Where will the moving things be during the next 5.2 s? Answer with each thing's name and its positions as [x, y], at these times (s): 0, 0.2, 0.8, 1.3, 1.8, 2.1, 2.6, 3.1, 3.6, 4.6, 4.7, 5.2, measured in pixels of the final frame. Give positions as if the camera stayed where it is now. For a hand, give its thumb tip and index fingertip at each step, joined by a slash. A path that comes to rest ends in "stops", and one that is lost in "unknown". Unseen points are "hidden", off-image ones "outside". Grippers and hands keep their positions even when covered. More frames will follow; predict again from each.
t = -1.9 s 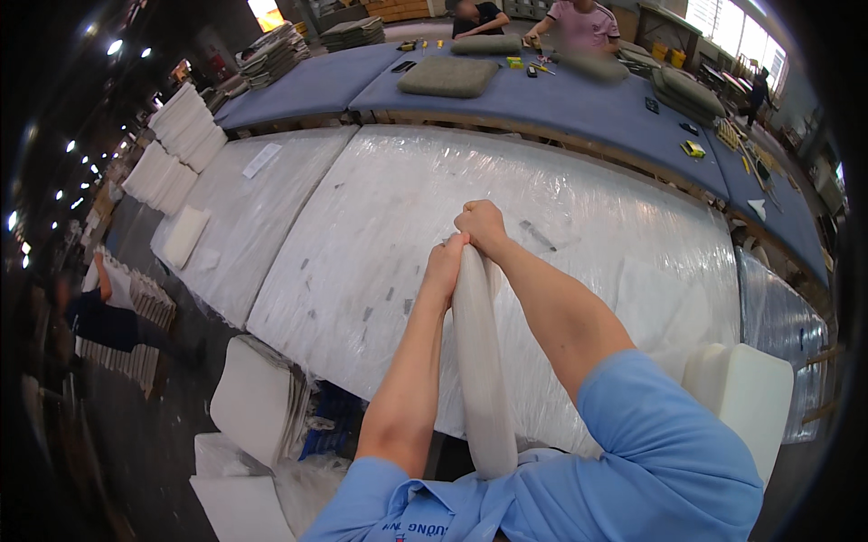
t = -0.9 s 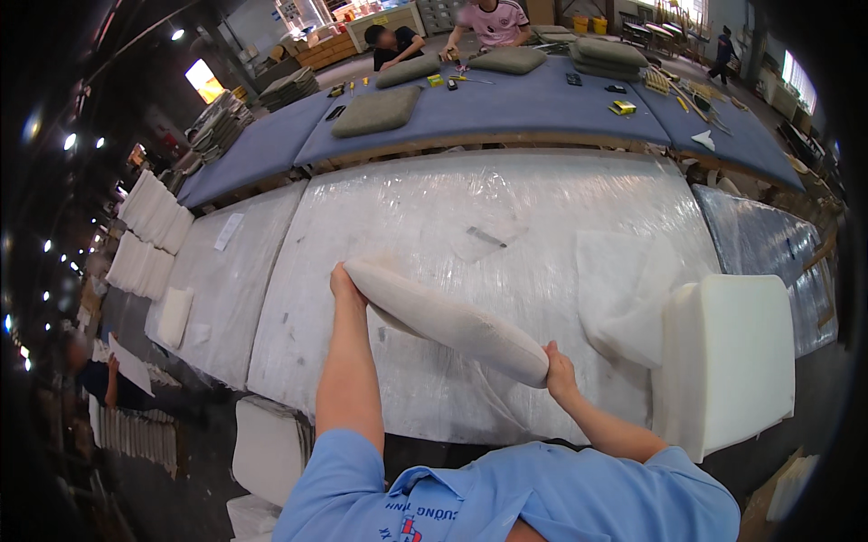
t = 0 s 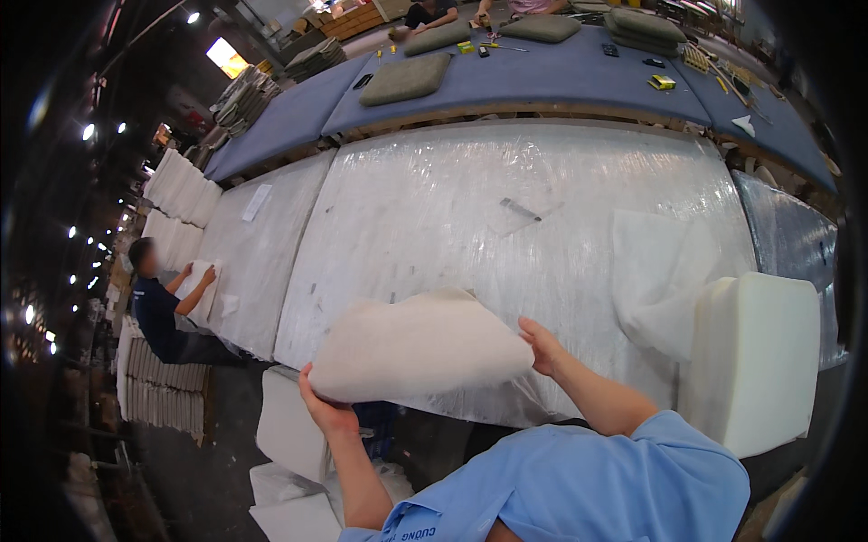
white batting-wrapped cushion: [420, 347] [422, 364] [460, 300] [451, 320] [463, 319] [459, 320] [454, 318] [456, 367] [478, 398] outside outside hidden
left hand: [303, 378]/[310, 364] [330, 410]/[326, 398] [450, 370]/[459, 351] [434, 336]/[429, 308] [436, 280]/[417, 260] [415, 220]/[406, 211] [394, 207]/[405, 213] [347, 351]/[373, 349] [447, 440]/[461, 444] outside outside unknown
right hand: [521, 316]/[509, 324] [492, 345]/[483, 350] [463, 356]/[478, 292] [474, 327]/[469, 303] [482, 325]/[476, 302] [481, 330]/[475, 309] [541, 351]/[543, 352] [545, 310]/[530, 324] [546, 341]/[542, 349] outside outside outside

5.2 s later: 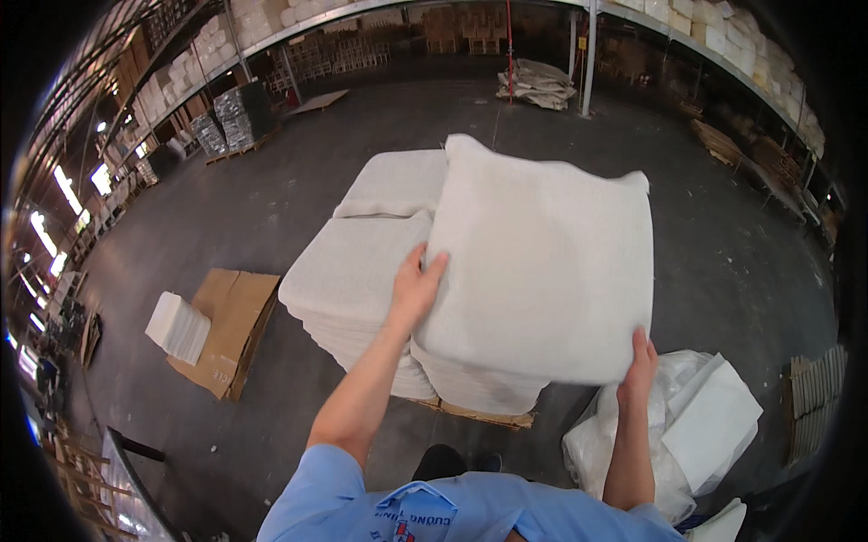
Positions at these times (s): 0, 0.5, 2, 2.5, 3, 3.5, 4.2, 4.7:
white batting-wrapped cushion: [540, 268] [499, 285] [494, 286] [491, 285] [483, 282] [458, 313] hidden hidden
left hand: [448, 257]/[430, 247] [446, 303]/[421, 289] [428, 304]/[413, 300] [425, 321]/[415, 325] [427, 318]/[413, 325] [429, 434]/[433, 437] outside unknown
right hand: [640, 330]/[629, 327] [576, 317]/[590, 333] [569, 298]/[566, 305] [567, 300]/[567, 308] [528, 291]/[534, 259] [471, 303]/[466, 287] outside outside

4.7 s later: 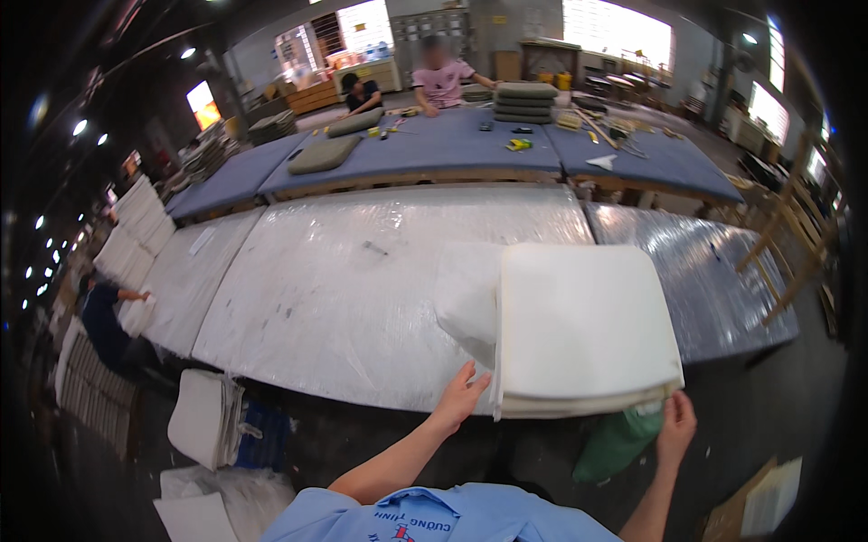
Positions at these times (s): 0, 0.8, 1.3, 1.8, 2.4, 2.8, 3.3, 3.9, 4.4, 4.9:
cream foam seat pad: [586, 320] [584, 313] [563, 302] [573, 336] [599, 311] [587, 289] [433, 287] [343, 332] stops
thin white batting sheet: [468, 309] [468, 309] [468, 309] [468, 309] [468, 309] [468, 309] [468, 309] [468, 309] [468, 309] [486, 294]
left hand: [487, 373]/[473, 363] [524, 355]/[513, 345] [502, 355]/[500, 347] [499, 354]/[492, 358] [535, 317]/[528, 321] [526, 283]/[521, 288] [359, 310]/[365, 313] [296, 322]/[291, 320] [420, 264]/[422, 260] [433, 324]/[441, 304]
right hand: [668, 401]/[672, 391] [671, 320]/[679, 335] [675, 298]/[684, 313] [648, 339]/[656, 361] [661, 301]/[663, 320] [665, 293]/[668, 314] [508, 287]/[518, 286] [402, 332]/[412, 334] [466, 258]/[467, 257] [520, 238]/[524, 231]

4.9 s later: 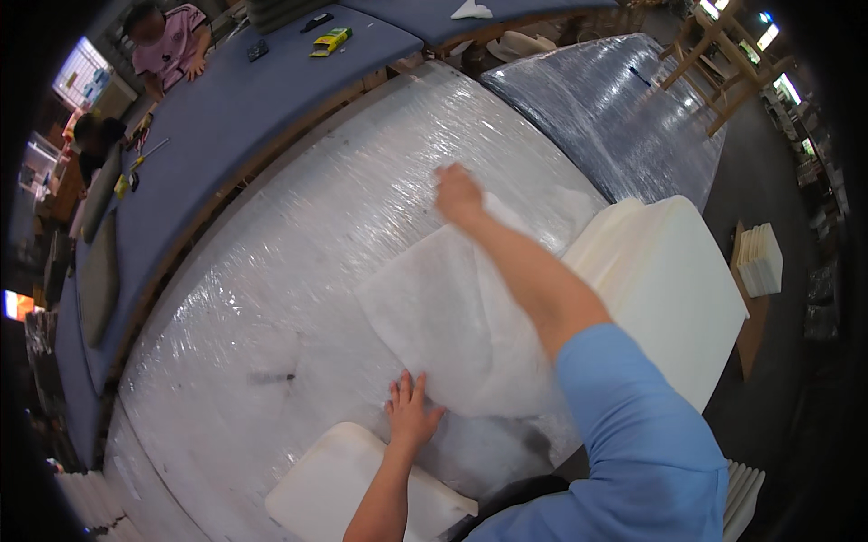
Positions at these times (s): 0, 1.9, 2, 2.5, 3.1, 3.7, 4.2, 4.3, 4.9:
thin white batting sheet: [464, 314] [437, 313] [441, 315] [449, 314] [447, 324] [461, 342] stops
small white batting scrap: hidden hidden hidden hidden [368, 367] [343, 484] [333, 509] [328, 510] [300, 510]
left hand: [439, 408]/[417, 373] [344, 325]/[342, 324] [346, 321]/[344, 318] [371, 356]/[358, 337] [362, 379]/[355, 380] [340, 489]/[331, 474] [321, 511]/[322, 508] [315, 512]/[317, 509] [289, 513]/[279, 508]
right hand: [439, 190]/[436, 173] [376, 272]/[373, 251] [378, 321]/[379, 293] [370, 365]/[380, 322] [375, 360]/[373, 322] [369, 416]/[369, 374] [334, 499]/[342, 502] [324, 501]/[333, 503] [299, 497]/[308, 499]

